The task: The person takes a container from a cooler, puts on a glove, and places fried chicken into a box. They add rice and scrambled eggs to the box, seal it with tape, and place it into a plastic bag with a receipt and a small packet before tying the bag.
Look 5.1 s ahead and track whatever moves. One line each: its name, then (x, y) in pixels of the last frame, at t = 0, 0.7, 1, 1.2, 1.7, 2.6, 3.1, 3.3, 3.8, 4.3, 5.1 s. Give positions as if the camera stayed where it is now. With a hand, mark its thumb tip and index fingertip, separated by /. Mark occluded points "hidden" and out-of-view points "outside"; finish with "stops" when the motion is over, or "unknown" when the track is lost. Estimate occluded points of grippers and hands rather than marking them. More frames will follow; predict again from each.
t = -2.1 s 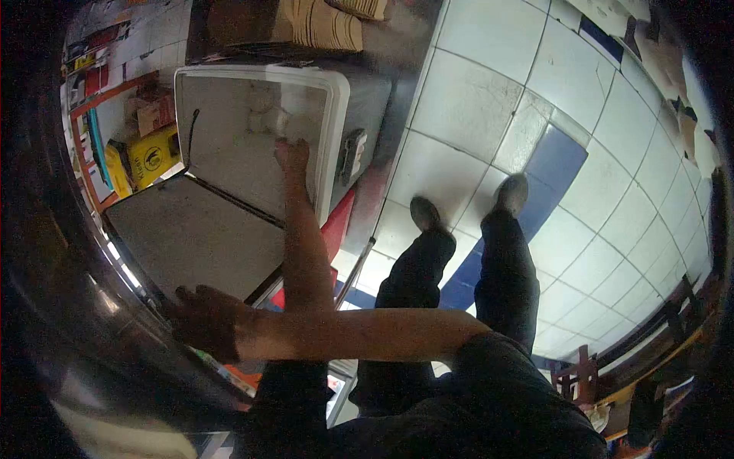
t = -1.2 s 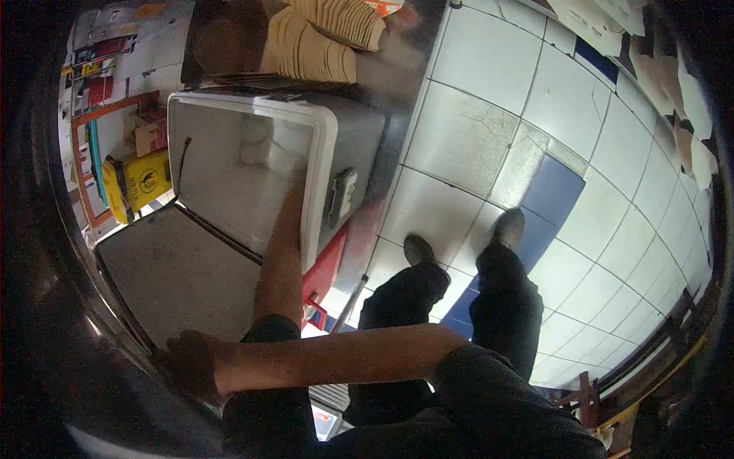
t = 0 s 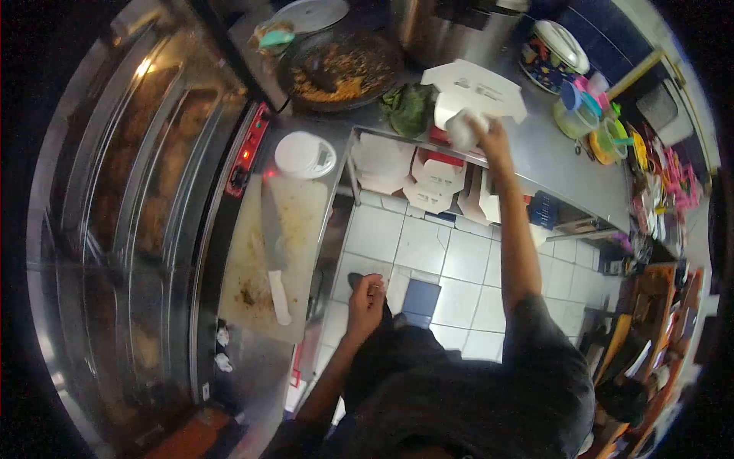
white-handled knife: (274, 252) (273, 250) (259, 254) (255, 246) (263, 254) stops
sliding glass warmer door: (143, 172) (143, 172) (143, 172) (143, 172) (143, 172) (138, 151) (121, 262) (116, 293) stops
small orange, green and white takeaway box: hidden hidden hidden hidden hidden hidden hidden hidden hidden (99, 55) (253, 228)
left hand: (380, 283)/(378, 274) (278, 256)/(272, 262) (254, 252)/(253, 258) (244, 248)/(243, 253) (282, 207)/(274, 205) (303, 262)/(289, 258) unknown
right hand: (467, 117)/(474, 112) (296, 237)/(290, 240) (260, 247)/(256, 254) (250, 244)/(246, 252) (235, 173)/(226, 202) (195, 49)/(201, 40) (143, 169)/(136, 160) (126, 138)/(114, 132) unknown

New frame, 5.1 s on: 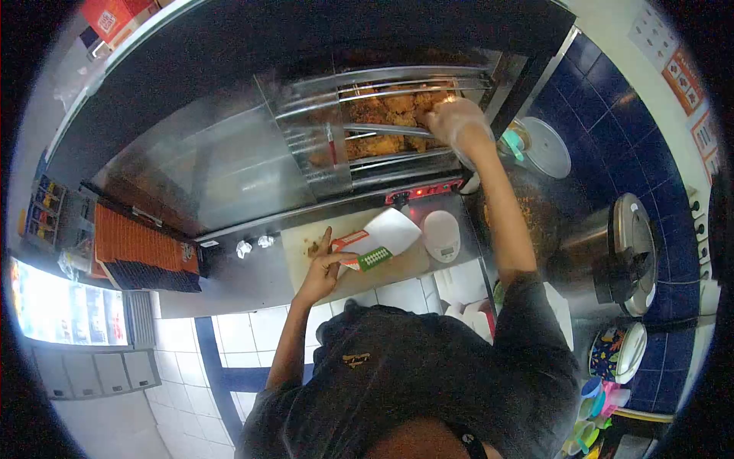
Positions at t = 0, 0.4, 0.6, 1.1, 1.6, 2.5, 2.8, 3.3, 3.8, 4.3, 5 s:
small orange, green and white takeaway box: (376, 239) (369, 245) (368, 248) (374, 259) (374, 260) (374, 260) (376, 258) (371, 255) stops
fried chicken wing: hidden hidden (446, 146) (396, 250) stops
crispy fried chicken piece: hidden hidden hidden hidden (436, 109) (439, 110) (514, 174) (549, 343) (525, 343) stops
left hand: (336, 262)/(355, 254) (329, 261)/(339, 256) (327, 261)/(337, 255) (332, 268)/(343, 261) (330, 270)/(340, 263) (332, 270)/(341, 263) (333, 265)/(341, 263) (336, 259)/(343, 258) (336, 261)/(342, 251) (335, 263)/(325, 240) (337, 263)/(327, 241)
right hand: (434, 112)/(443, 118) (439, 109)/(448, 109) (444, 151)/(453, 147) (398, 200)/(407, 200) (438, 103)/(448, 101) (447, 117)/(456, 99) (520, 188)/(531, 178) (542, 345)/(546, 351) (468, 299)/(473, 297) (442, 103)/(450, 101) (400, 118)/(417, 114)

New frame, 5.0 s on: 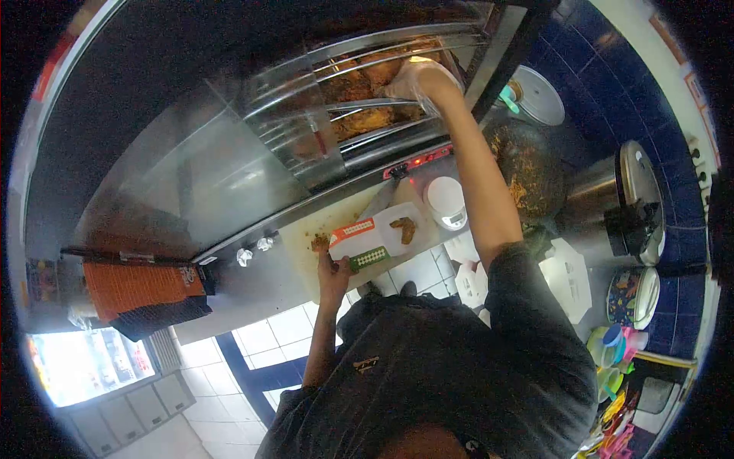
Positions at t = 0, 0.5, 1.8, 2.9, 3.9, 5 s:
small fried chicken piece: hidden (429, 91) (394, 235) stops
large fried chicken piece: hidden hidden hidden hidden (414, 91) (543, 303)
left hand: (345, 255)/(329, 234) (347, 258)/(331, 235) (343, 251)/(332, 237) (343, 254)/(338, 243) (344, 253)/(335, 239) (360, 264)/(351, 243)
right hand: (386, 88)/(404, 80) (415, 102)/(434, 91) (556, 289)/(556, 300) (366, 78)/(391, 73) (415, 114)/(434, 79) (445, 278)/(432, 264)

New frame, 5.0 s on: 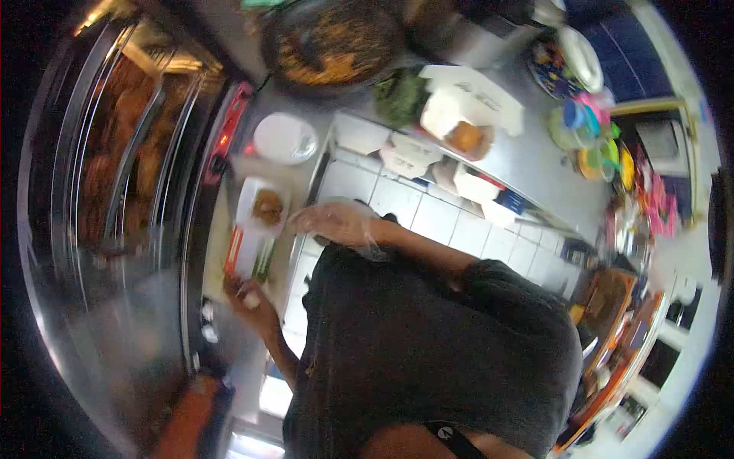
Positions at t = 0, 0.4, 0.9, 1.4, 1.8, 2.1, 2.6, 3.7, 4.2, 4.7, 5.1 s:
white-handled knife: (236, 199) (236, 199) (236, 199) (230, 207) (233, 228) (233, 228) (233, 228) hidden hidden hidden hidden
sliding glass warmer door: (126, 298) (126, 298) (126, 298) (126, 298) (128, 321) (120, 268) (102, 162) hidden hidden hidden hidden
small orange, green and white takeaway box: (256, 231) (253, 239) (253, 239) (253, 239) (253, 232) (290, 223) (406, 201) (572, 279) (593, 281) (597, 292) (604, 300)
fried chicken wing: (270, 201) (270, 201) (270, 201) (270, 201) (267, 202) (303, 191) (429, 193) (566, 291) (585, 292) (589, 303) (598, 310)
small fried chicken piece: (266, 212) (266, 212) (266, 212) (266, 212) (264, 215) (297, 206) (416, 198) (563, 286) (582, 288) (588, 298) (597, 305)
large fried chicken piece: (464, 138) (464, 138) (464, 138) (464, 138) (464, 138) (464, 138) (464, 138) (464, 138) (583, 207) hidden hidden
large white and red takeaway box: (466, 115) (466, 115) (466, 115) (466, 115) (466, 115) (466, 115) (466, 115) (552, 166) (605, 205) (601, 196) (601, 196)
plastic bag with boxed order and receipt: hidden hidden hidden hidden hidden hidden hidden (617, 220) (617, 220) (611, 212) (630, 234)
left hand: (252, 278)/(231, 270) (269, 308)/(274, 308) (266, 290)/(248, 283) (259, 303)/(247, 300) (135, 281)/(111, 278) (136, 195)/(114, 181) (200, 50)/(169, 38) (550, 171)/(544, 169) (617, 220)/(611, 218) (626, 200)/(621, 196) (647, 220)/(644, 219)
right hand: (318, 227)/(299, 223) (275, 284)/(279, 288) (294, 267)/(288, 270) (275, 282)/(273, 278) (277, 188)/(279, 178) (332, 178)/(330, 176) (456, 209)/(449, 209) (567, 303)/(562, 300) (587, 301)/(583, 298) (591, 312)/(587, 310) (599, 316)/(596, 315)

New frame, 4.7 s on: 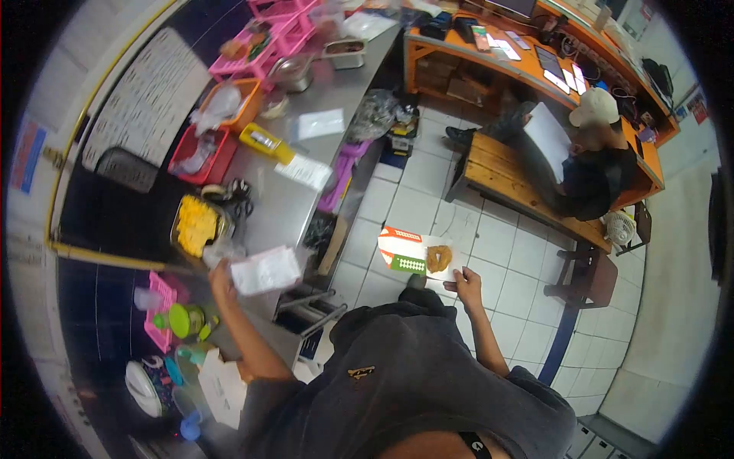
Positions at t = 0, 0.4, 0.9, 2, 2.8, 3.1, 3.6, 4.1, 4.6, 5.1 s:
small orange, green and white takeaway box: (420, 254) (451, 191) (440, 132) (422, 42) (417, 39) (414, 44) (394, 56) (335, 84) (315, 97) (315, 97)
fried chicken wing: (444, 255) (472, 196) (462, 139) (436, 46) (432, 42) (425, 45) (396, 51) (358, 83) (337, 95) (337, 95)
small fried chicken piece: (434, 260) (463, 200) (454, 141) (432, 46) (427, 43) (424, 46) (398, 54) (351, 86) (328, 97) (328, 97)
large white and red takeaway box: (225, 386) (225, 386) (225, 386) (225, 386) (225, 386) (225, 386) (225, 386) (225, 386) (225, 386) (246, 396)
plastic bag with boxed order and receipt: (258, 270) (265, 249) (339, 58) outside outside outside outside hidden hidden hidden
left hand: (224, 253)/(227, 252) (221, 211)/(227, 209) (315, 17)/(319, 19) outside outside outside (376, 35)/(376, 38) (306, 239)/(304, 239) (272, 395)/(272, 399) (266, 413)/(272, 413)
right hand: (458, 266)/(455, 267) (484, 206)/(480, 209) (473, 146)/(469, 149) (448, 45)/(449, 50) (442, 41)/(443, 46) (439, 45)/(439, 50) (409, 46)/(410, 51) (368, 86)/(367, 91) (355, 102)/(356, 104) (330, 161)/(328, 161)

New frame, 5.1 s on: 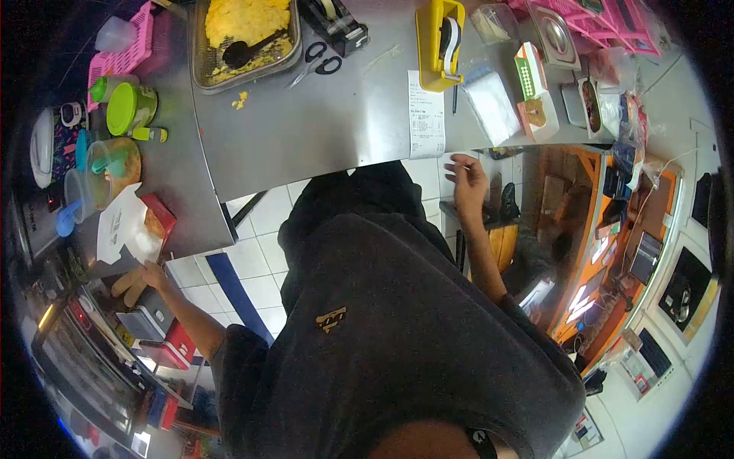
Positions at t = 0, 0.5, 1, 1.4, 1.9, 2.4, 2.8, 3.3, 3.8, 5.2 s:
white wrapped rice ball: (143, 243) (176, 225) (211, 206) (227, 184) (238, 173) stops
large fried chicken piece: (154, 224) (188, 195) (216, 164) (226, 144) (233, 136) stops
large white and red takeaway box: (138, 227) (169, 202) (197, 184) (210, 167) (227, 152) stops
black serving spoon: (243, 53) (243, 53) (243, 53) (240, 52) (244, 14) outside (275, 9) (269, 48) (253, 52) (241, 51)
left hand: (145, 255)/(150, 254) (181, 245)/(177, 237) (218, 220)/(217, 216) (239, 203)/(231, 199) (249, 191)/(256, 193) (256, 63)/(279, 60) (254, 62)/(280, 59) (255, 64)/(279, 62) (249, 99)/(268, 103) (212, 197)/(224, 193)
right hand: (458, 160)/(456, 156) (464, 120)/(462, 116) (405, 101)/(403, 97) (259, 40)/(251, 35) (251, 25)/(251, 12) outside (279, 8)/outside (276, 51)/(266, 39) (236, 49)/(245, 57) (256, 53)/(239, 34)

